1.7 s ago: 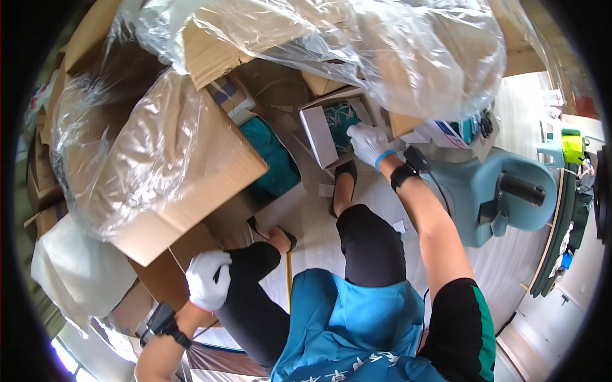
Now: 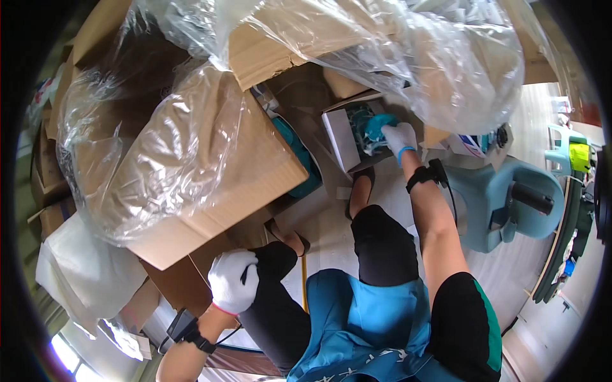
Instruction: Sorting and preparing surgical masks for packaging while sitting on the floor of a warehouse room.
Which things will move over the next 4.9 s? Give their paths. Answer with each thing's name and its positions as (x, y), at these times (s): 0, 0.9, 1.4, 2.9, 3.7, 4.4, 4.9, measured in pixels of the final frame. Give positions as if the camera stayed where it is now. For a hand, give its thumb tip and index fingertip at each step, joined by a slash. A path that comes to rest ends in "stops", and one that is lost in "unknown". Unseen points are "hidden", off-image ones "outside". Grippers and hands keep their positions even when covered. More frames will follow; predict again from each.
teal folded face mask: (381, 125) (404, 262) (371, 285) (334, 286) (354, 303) (311, 240) (302, 215)
teal folded face mask: hidden (404, 362) (365, 374) (365, 374) (365, 374) (357, 369) (383, 360)
bunch of white elastic straps: hidden hidden hidden hidden hidden (309, 312) (335, 319)
left hand: (251, 266)/(254, 262) (399, 345)/(405, 319) (373, 314)/(365, 296) (327, 349)/(333, 350) (314, 249)/(303, 252) (310, 282)/(309, 269) (367, 356)/(363, 337)
right hand: (384, 128)/(385, 134) (432, 319)/(433, 307) (366, 360)/(371, 358) (389, 352)/(393, 336) (348, 344)/(345, 339) (359, 341)/(362, 338) (409, 329)/(402, 324)

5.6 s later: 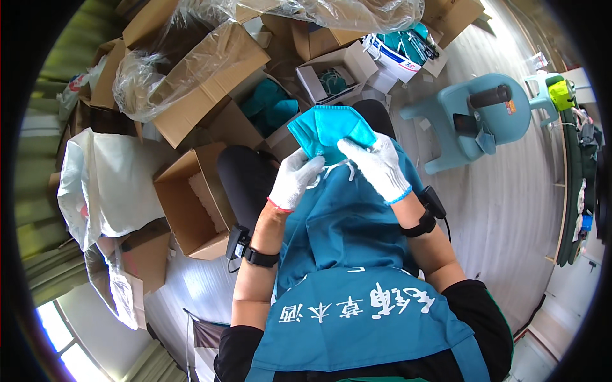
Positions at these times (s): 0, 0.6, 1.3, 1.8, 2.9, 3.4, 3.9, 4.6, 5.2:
teal folded face mask: (331, 130) (322, 135) (367, 133) (323, 134) (363, 163) (362, 169) (269, 90) (281, 112) (281, 112)
bunch of white elastic straps: (339, 169) (344, 180) (349, 193) hidden hidden (303, 185) (256, 187) (255, 203) (314, 176)
left hand: (318, 157)/(323, 154) (307, 127)/(313, 137) (331, 149)/(323, 146) (321, 151)/(329, 162) (327, 150)/(325, 162) (285, 158)/(286, 167) (233, 161)/(239, 171) (227, 168)/(232, 176) (278, 170)/(271, 149)
right hand: (339, 145)/(342, 145) (314, 150)/(311, 152) (348, 159)/(353, 160) (338, 191)/(328, 168) (338, 172)/(340, 187) (341, 192)/(341, 196) (266, 119)/(264, 127) (277, 208)/(284, 219) (328, 184)/(335, 194)

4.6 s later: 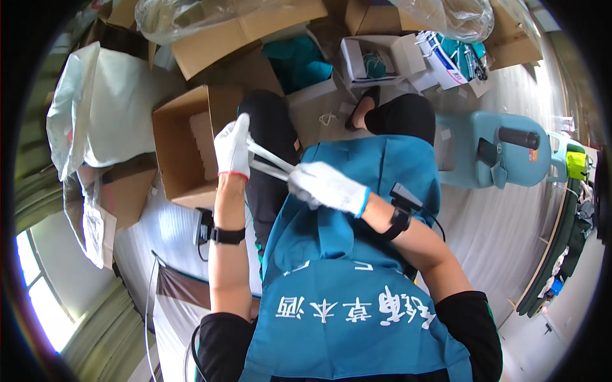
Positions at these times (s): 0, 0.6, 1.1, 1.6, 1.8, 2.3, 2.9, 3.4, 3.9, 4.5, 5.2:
bunch of white elastic straps: (270, 162) (342, 152) (378, 187) (375, 288) (373, 296) (255, 173) (242, 162) (249, 175) outside hidden hidden
left hand: (246, 114)/(250, 124) (308, 134)/(309, 109) (383, 206)/(388, 182) (365, 293)/(340, 295) (336, 310)/(320, 310) (229, 177)/(254, 197) (220, 157)/(243, 162) (238, 181)/(248, 180) (215, 4)/outside (264, 84)/(263, 85) (243, 89)/(248, 91)
right hand: (294, 174)/(297, 189) (355, 165)/(357, 178) (392, 198)/(380, 182) (395, 293)/(401, 286) (408, 303)/(414, 295) (464, 139)/(455, 143) (329, 78)/(283, 99) (266, 99)/(263, 101) (343, 137)/(337, 140) (333, 142)/(336, 143) (337, 127)/(342, 124)

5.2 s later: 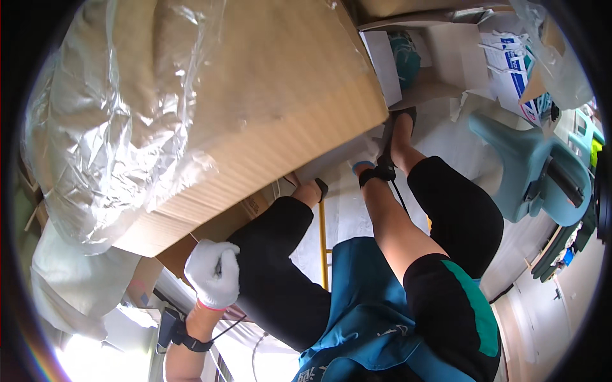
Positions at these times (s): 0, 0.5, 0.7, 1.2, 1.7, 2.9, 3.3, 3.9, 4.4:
single white elastic strap: (352, 161) (361, 164) (365, 195) (371, 300) hidden (216, 278) (238, 269) (66, 274) hidden
left hand: (223, 248)/(232, 249) (268, 217)/(268, 214) (329, 225)/(329, 216) (365, 281)/(370, 273) (386, 326)/(383, 324) (183, 287)/(197, 291) (226, 284)/(229, 282) (74, 346)/(59, 326) (237, 219)/(212, 235)
right hand: (346, 138)/(351, 131) (359, 170)/(365, 164) (376, 188)/(372, 184) (383, 316)/(388, 319) (402, 323)/(390, 336) (354, 320)/(348, 318) (237, 310)/(225, 305) (340, 265)/(335, 264) (465, 261)/(452, 261)

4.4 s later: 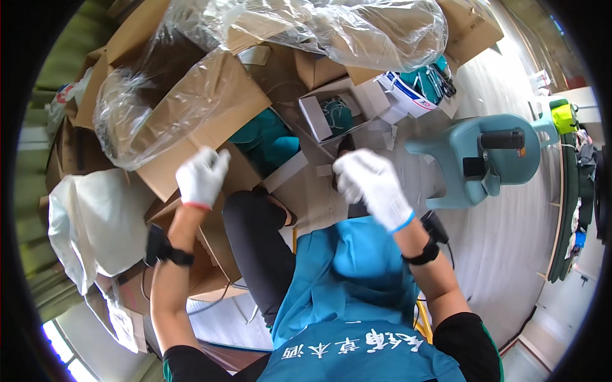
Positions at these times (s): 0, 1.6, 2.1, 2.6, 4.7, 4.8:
teal folded face mask: (337, 116) (366, 108) (390, 151) (137, 200) hidden hidden
teal folded face mask: hidden hidden (392, 199) (406, 235) (274, 197) (265, 204)
left hand: (226, 155)/(212, 167) (233, 176)/(234, 179) (342, 169)/(334, 167) (99, 237)/(111, 230) (239, 182)/(248, 174) (229, 178)/(237, 175)
right hand: (348, 163)/(342, 169) (353, 114)/(354, 119) (410, 176)/(399, 161) (424, 232)/(414, 218) (281, 257)/(286, 248) (261, 264)/(275, 262)

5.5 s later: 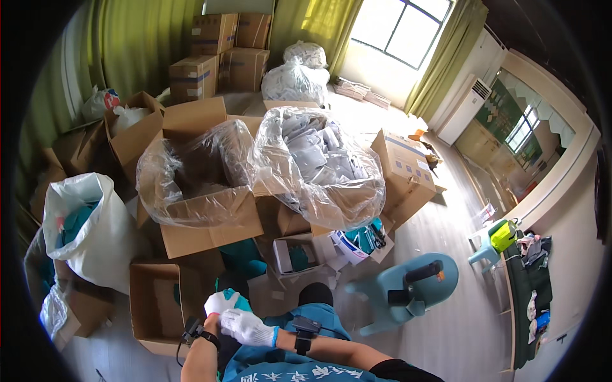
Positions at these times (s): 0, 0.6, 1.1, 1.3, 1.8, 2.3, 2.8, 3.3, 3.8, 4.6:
teal folded face mask: (237, 303) (233, 300) (203, 306) (219, 296) (266, 307) (304, 266) (277, 273) (264, 276) (252, 288) (218, 311)
right hand: (224, 328)/(223, 325) (238, 315)/(240, 325) (352, 304)/(355, 307) (349, 310)/(356, 302) (294, 290)/(284, 283) (319, 277)/(316, 276) (305, 281)/(299, 275) (267, 304)/(267, 313) (257, 306)/(261, 320) (276, 332)/(270, 338)

